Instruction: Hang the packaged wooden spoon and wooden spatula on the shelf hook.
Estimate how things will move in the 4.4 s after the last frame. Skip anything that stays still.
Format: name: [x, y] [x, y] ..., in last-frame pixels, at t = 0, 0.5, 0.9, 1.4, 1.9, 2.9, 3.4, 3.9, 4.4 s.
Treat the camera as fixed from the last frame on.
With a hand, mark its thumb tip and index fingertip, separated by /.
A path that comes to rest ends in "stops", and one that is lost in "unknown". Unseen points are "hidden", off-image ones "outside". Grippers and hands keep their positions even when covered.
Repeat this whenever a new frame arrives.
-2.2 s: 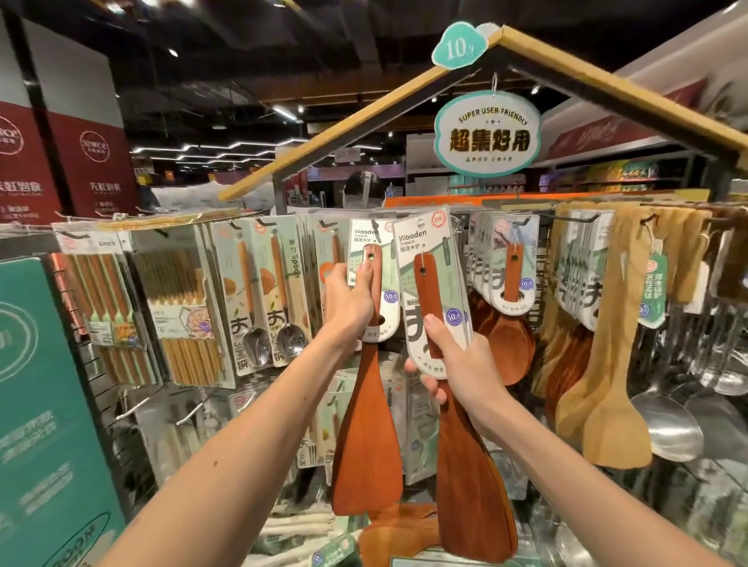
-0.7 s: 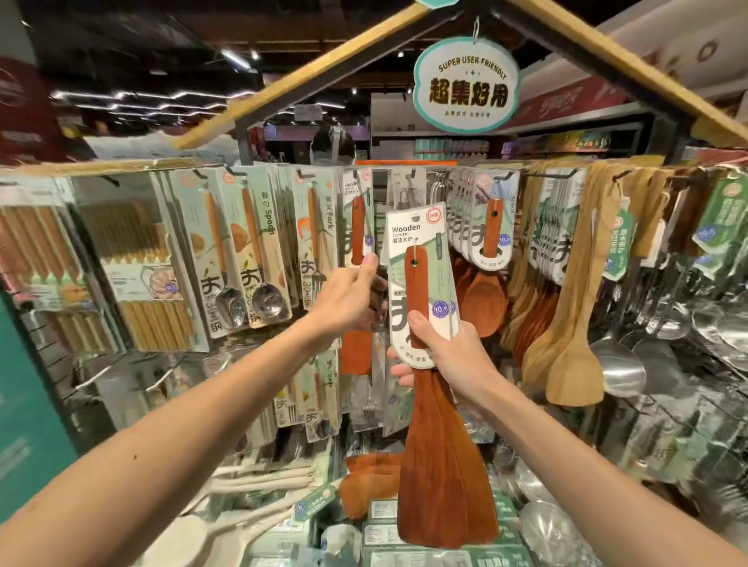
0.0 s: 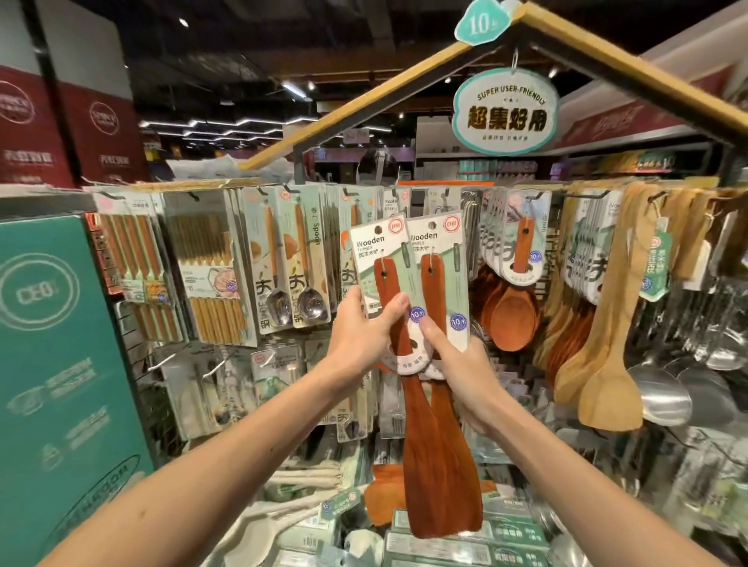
packaged wooden spatula: [411, 376] [372, 353] [386, 308] [382, 339] [387, 308] [392, 283] hidden hidden hidden
packaged wooden spatula: [439, 376] [473, 365] [461, 349] [456, 344] [449, 339] [457, 365] [387, 348] [389, 311] [388, 317]
left hand: [404, 294]/[390, 287] [393, 257]/[385, 225] [402, 229]/[390, 197] [397, 235]/[388, 205] [396, 237]/[393, 210] [407, 281]/[407, 277] [404, 286]/[375, 229] [403, 240]/[397, 203] [400, 240]/[393, 207]
right hand: [416, 319]/[406, 319] [452, 295]/[443, 320] [441, 287]/[434, 314] [439, 284]/[428, 314] [438, 283]/[421, 301] [454, 333]/[444, 338] [388, 324]/[408, 307] [392, 280]/[402, 256] [388, 282]/[399, 258]

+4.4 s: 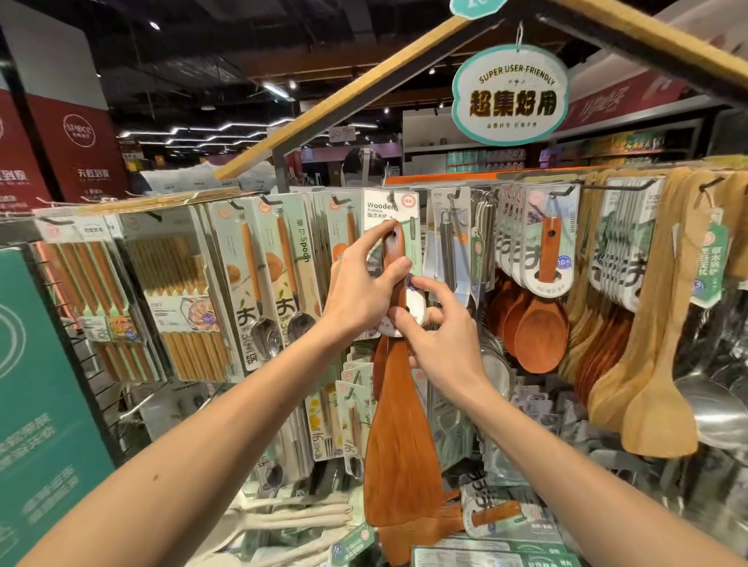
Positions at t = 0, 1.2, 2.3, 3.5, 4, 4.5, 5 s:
packaged wooden spatula: [399, 354] [395, 307] stops
packaged wooden spatula: hidden [432, 520] [439, 516] [442, 564] outside outside outside
packaged wooden spatula: [458, 520] [458, 520] [450, 520] outside outside outside outside
packaged wooden spatula: hidden [440, 523] [444, 515] outside outside outside outside
left hand: [405, 255]/[394, 215] [389, 310]/[380, 311] [438, 539]/[427, 489] outside/[421, 558] outside outside outside
right hand: [395, 306]/[405, 276] [411, 354]/[419, 366] [449, 534]/[456, 513] [453, 545]/[438, 557] outside outside outside

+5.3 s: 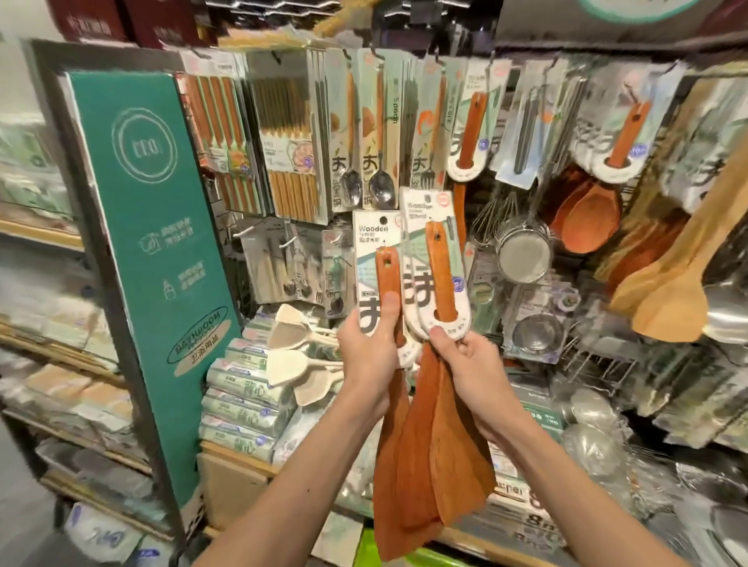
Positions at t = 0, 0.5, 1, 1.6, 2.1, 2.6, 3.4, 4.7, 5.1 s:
packaged wooden spatula: [395, 380] [395, 285] [447, 214] [455, 202] [456, 180] [467, 163] [488, 108] hidden hidden
packaged wooden spatula: [448, 354] [475, 264] [530, 220] [537, 205] [541, 208] [551, 217] [491, 272] [461, 186] [459, 183]
packaged wooden spatula: [431, 360] [466, 275] [513, 230] [519, 214] [522, 216] [528, 225] [421, 275] [398, 218] [390, 220]
left hand: [397, 283]/[395, 297] [413, 210]/[383, 172] [470, 128]/[466, 97] [476, 118]/[473, 97] [457, 150]/[471, 101] [493, 121]/[494, 136] [463, 211]/[453, 204] [426, 144]/[422, 142] [407, 150]/[408, 153]
right hand: [430, 327]/[419, 330] [465, 233]/[455, 241] [521, 190]/[512, 190] [527, 173]/[518, 179] [528, 176]/[519, 186] [536, 187]/[524, 194] [481, 244]/[485, 236] [469, 158]/[470, 178] [462, 161]/[465, 186]

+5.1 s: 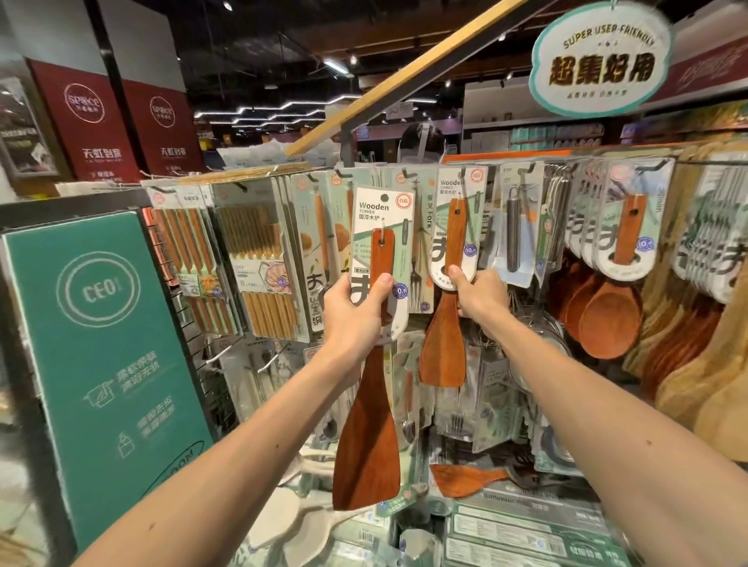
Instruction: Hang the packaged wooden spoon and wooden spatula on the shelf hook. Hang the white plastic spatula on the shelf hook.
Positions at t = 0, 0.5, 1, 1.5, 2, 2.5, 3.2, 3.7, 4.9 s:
packaged wooden spatula: [375, 351] [405, 384] [451, 354] [457, 322] [457, 329] [449, 297] [457, 289] stops
white plastic spatula: hidden hidden hidden hidden hidden hidden [324, 468] [324, 468] [306, 471]
white plastic spatula: hidden hidden hidden hidden hidden hidden [325, 502] [325, 502] [308, 508]
left hand: [384, 274]/[386, 276] [401, 312]/[408, 304] [463, 258]/[445, 196] [472, 211]/[467, 178] [468, 220]/[466, 188] [454, 234]/[461, 194] [442, 373]/[421, 384] [342, 549]/[329, 550] [312, 470]/[321, 466]
right hand: [450, 263]/[458, 288] [433, 340]/[423, 352] [456, 294]/[447, 295] [465, 254]/[456, 275] [466, 262]/[461, 283] [456, 257]/[461, 275] [471, 415]/[482, 424] [378, 559]/[380, 559] [336, 505]/[333, 514]

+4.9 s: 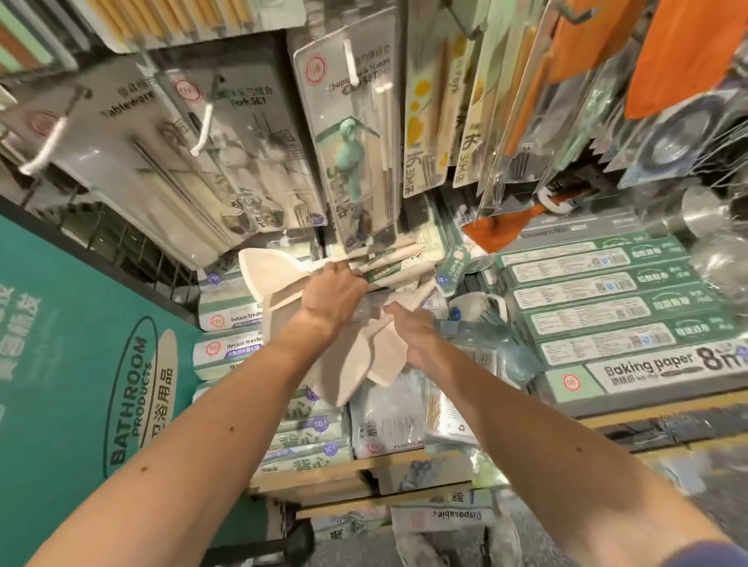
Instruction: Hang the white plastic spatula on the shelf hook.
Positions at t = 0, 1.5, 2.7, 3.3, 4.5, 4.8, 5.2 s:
white plastic spatula: [339, 292] outside outside outside outside outside outside
white plastic spatula: [368, 333] outside hidden hidden hidden hidden hidden
white plastic spatula with green tag: [406, 321] outside hidden hidden hidden hidden hidden
left hand: [340, 288]/[347, 278] outside unknown
right hand: [387, 312]/[386, 322] outside unknown

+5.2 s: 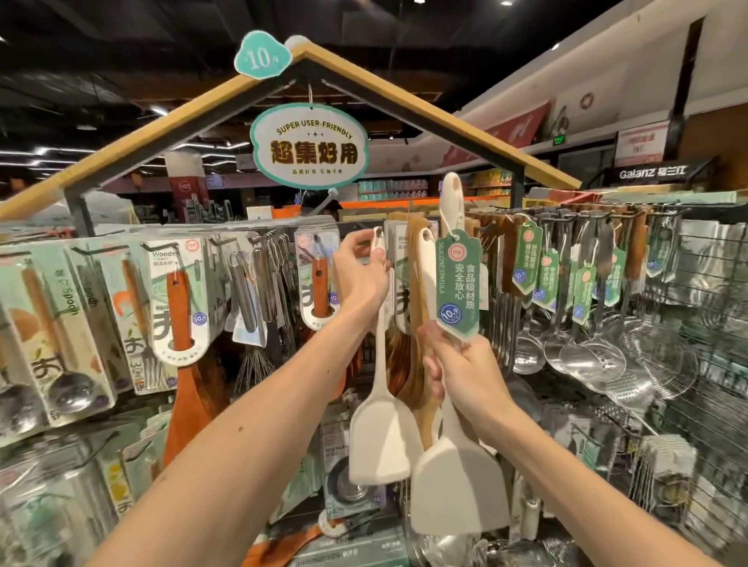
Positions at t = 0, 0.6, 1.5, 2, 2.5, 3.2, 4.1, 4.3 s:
white plastic spatula: [381, 362] [375, 337] [367, 351] stops
white plastic spatula: [445, 388] [442, 433] [352, 562] [275, 535] [282, 484] [292, 445] [300, 419] [298, 425]
white plastic spatula with green tag: [455, 339] [447, 376] [404, 537] [433, 491] [409, 380] [391, 362] [386, 350] [381, 340]
left hand: [373, 248]/[369, 231] [383, 259]/[384, 263] [359, 371]/[334, 368] [320, 352]/[346, 358] [309, 309]/[336, 315] [313, 291]/[335, 291] [321, 273]/[338, 270] [313, 280]/[331, 275]
right hand: [425, 322]/[417, 338] [420, 364]/[410, 379] [353, 511]/[355, 494] [426, 380]/[410, 416] [391, 297]/[383, 313] [381, 297]/[363, 312] [381, 285]/[362, 308] [377, 286]/[360, 307]

